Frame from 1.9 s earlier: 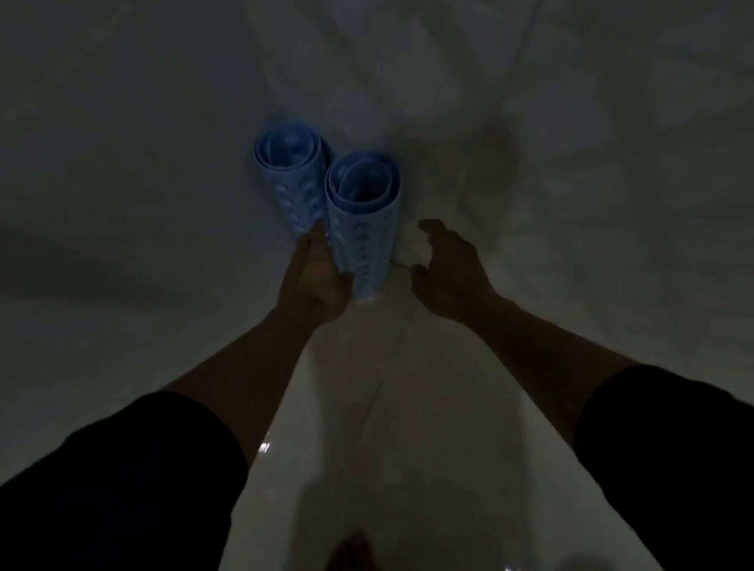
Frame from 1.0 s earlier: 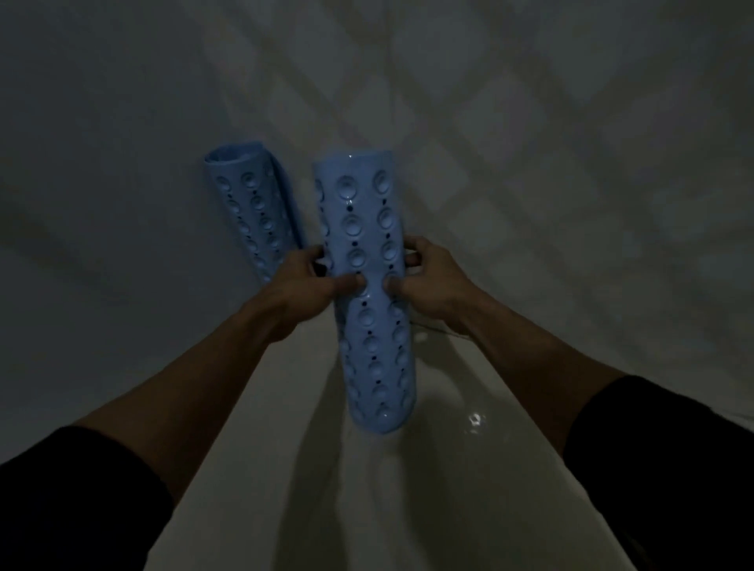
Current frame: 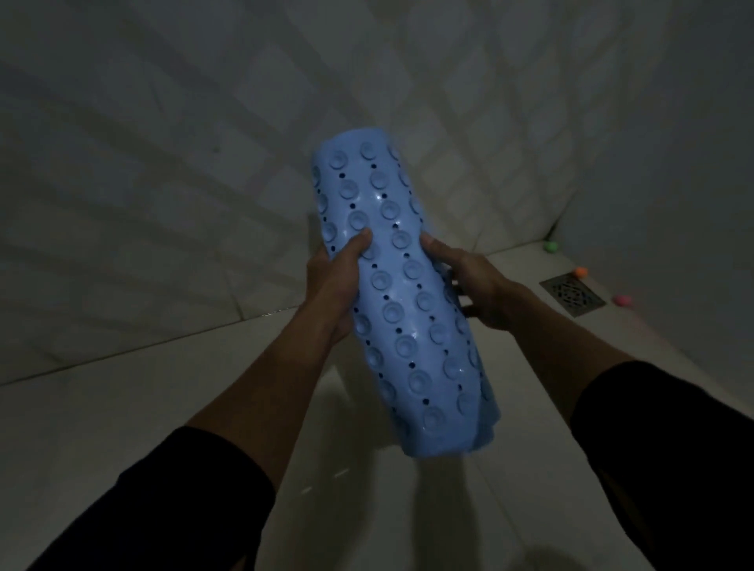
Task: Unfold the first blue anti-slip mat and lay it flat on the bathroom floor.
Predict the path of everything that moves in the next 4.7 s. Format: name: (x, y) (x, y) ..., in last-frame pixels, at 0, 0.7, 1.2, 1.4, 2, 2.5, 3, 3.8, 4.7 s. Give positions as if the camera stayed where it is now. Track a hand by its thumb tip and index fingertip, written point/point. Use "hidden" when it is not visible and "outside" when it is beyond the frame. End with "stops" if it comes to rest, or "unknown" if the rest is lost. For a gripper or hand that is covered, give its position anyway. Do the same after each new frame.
blue anti-slip mat: (401, 294) (437, 350) (465, 359) (463, 364) (462, 364) (444, 377) (416, 390) (387, 408) (389, 404)
left hand: (373, 238)/(365, 234) (412, 292)/(404, 303) (451, 323)/(437, 326) (456, 326)/(427, 332) (433, 339)/(407, 352) (415, 379)/(393, 366) (361, 415)/(338, 406) (318, 453)/(294, 442) (251, 487)/(247, 511)
right hand: (419, 234)/(413, 259) (437, 293)/(445, 312) (460, 305)/(457, 326) (463, 316)/(467, 323) (451, 326)/(446, 323) (418, 365)/(423, 347) (369, 396)/(386, 367) (326, 425)/(352, 388) (258, 454)/(269, 414)

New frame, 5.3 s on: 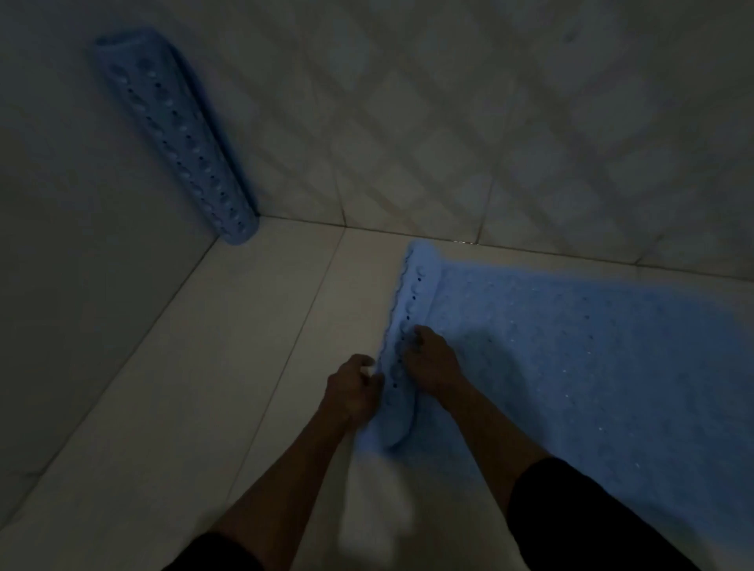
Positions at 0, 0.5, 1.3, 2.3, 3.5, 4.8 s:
blue anti-slip mat: (565, 383) (531, 375) stops
left hand: (380, 373)/(372, 363) (365, 376)/(350, 352) (343, 376)/(343, 333) (427, 297)/(418, 269) (598, 347)/(583, 309) (618, 430)/(611, 384)
right hand: (407, 349)/(412, 334) (381, 348)/(390, 320) (372, 348)/(376, 325) (450, 296)/(460, 268) (608, 336)/(623, 306) (658, 423)/(687, 392)

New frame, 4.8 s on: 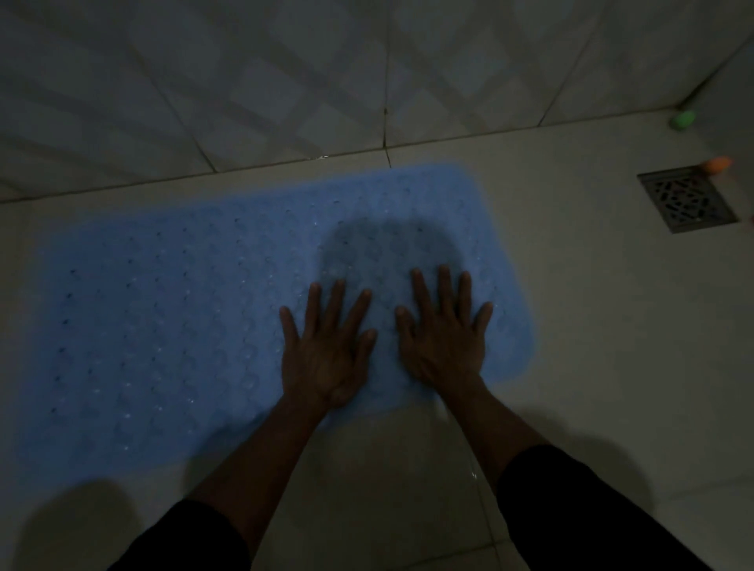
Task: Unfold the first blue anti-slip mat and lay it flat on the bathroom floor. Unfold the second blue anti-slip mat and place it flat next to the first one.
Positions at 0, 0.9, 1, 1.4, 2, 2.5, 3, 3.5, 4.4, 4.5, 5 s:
left hand: (371, 332)/(360, 289) (242, 379)/(227, 336) (177, 390)/(157, 348) (130, 381)/(101, 341) (129, 381)/(101, 342) (80, 374)/(69, 328) outside outside outside unknown
right hand: (403, 310)/(424, 270) (285, 354)/(296, 310) (228, 370)/(233, 323) (161, 376)/(167, 326) (159, 376)/(166, 324) (111, 348)/(134, 307) outside outside outside outside outside

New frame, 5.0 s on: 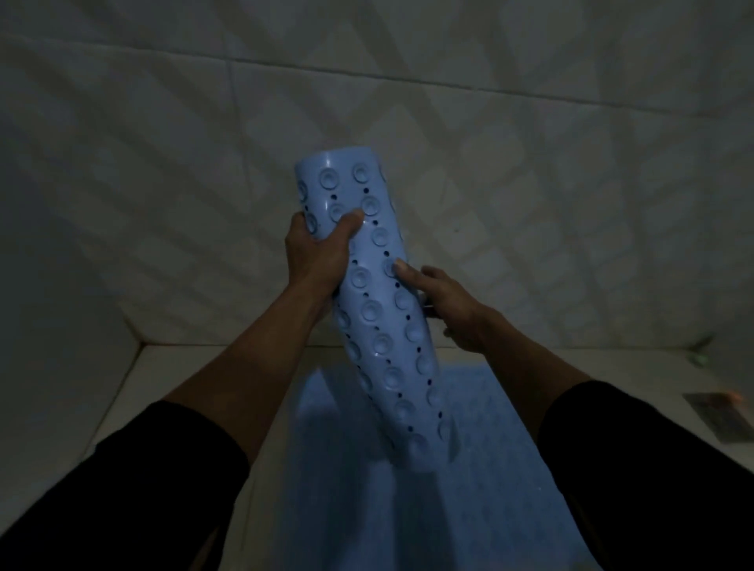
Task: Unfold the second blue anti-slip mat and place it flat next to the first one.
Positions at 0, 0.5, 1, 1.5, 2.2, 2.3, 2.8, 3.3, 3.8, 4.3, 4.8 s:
blue anti-slip mat: (377, 306) (467, 366) (505, 433) (487, 486) outside outside outside outside outside outside outside
left hand: (361, 216)/(337, 211) (521, 285)/(476, 290) (618, 409)/(566, 417) (615, 490)/(570, 490) outside outside outside outside outside outside outside
right hand: (397, 261)/(417, 269) (524, 336)/(507, 349) (617, 396)/(601, 431) (609, 466)/(568, 483) outside outside outside outside outside outside outside

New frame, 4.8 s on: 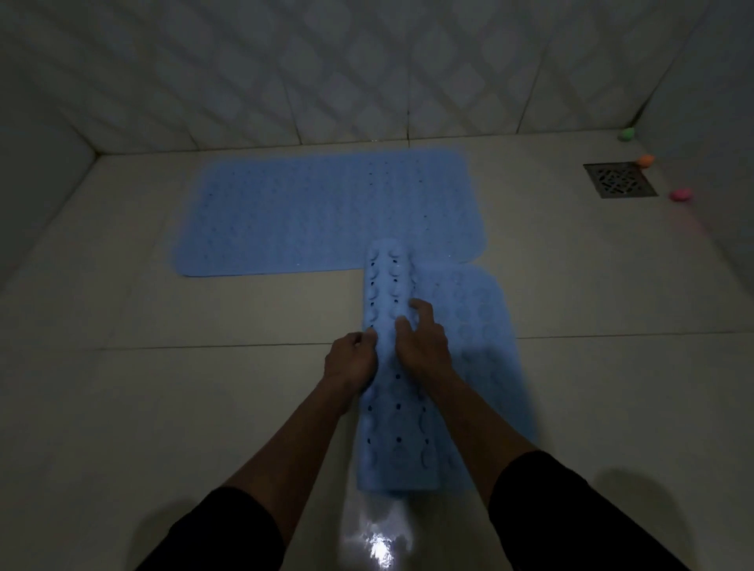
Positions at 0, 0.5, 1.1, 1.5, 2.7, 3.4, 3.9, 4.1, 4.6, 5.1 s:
blue anti-slip mat: (422, 371) (392, 371) (379, 371) (360, 369) (293, 356) (294, 368) (292, 366) (293, 364) (293, 363) (312, 368)
left hand: (372, 326)/(375, 342) (311, 331)/(321, 350) (278, 338)/(295, 360) (241, 334)/(257, 357) (125, 344)/(139, 354) (192, 338)/(174, 314) (189, 342)/(171, 319) (192, 342)/(171, 318) (191, 339)/(169, 315) (220, 310)/(207, 285)
right hand: (400, 314)/(409, 301) (339, 323)/(359, 309) (320, 321)/(333, 315) (276, 320)/(299, 307) (163, 322)/(182, 293) (199, 328)/(210, 292) (199, 337)/(209, 299) (199, 336)/(210, 298) (202, 333)/(212, 297) (236, 313)/(250, 279)

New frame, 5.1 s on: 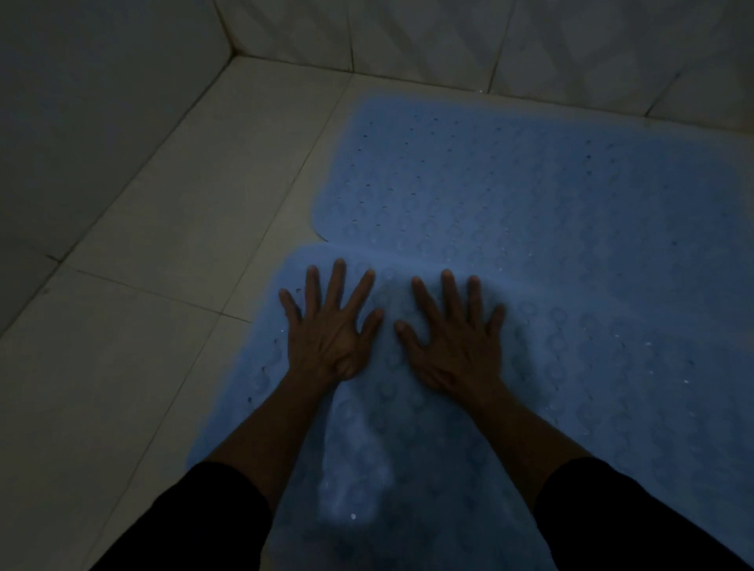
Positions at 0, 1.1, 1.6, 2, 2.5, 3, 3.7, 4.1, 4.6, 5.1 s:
left hand: (378, 310)/(365, 268) (617, 391)/(587, 332) (649, 391)/(622, 333) (641, 523)/(621, 448) (627, 548)/(610, 473) (424, 486)/(402, 423) (321, 433)/(308, 384) (330, 427)/(310, 377) (440, 368)/(421, 320) (444, 367)/(424, 319)
right hand: (402, 321)/(423, 276) (667, 394)/(703, 354) (675, 393)/(711, 353) (675, 528)/(715, 478) (666, 547)/(713, 496) (490, 502)/(511, 439) (348, 458)/(360, 399) (397, 438)/(409, 381) (461, 384)/(486, 334) (461, 381)/(483, 334)

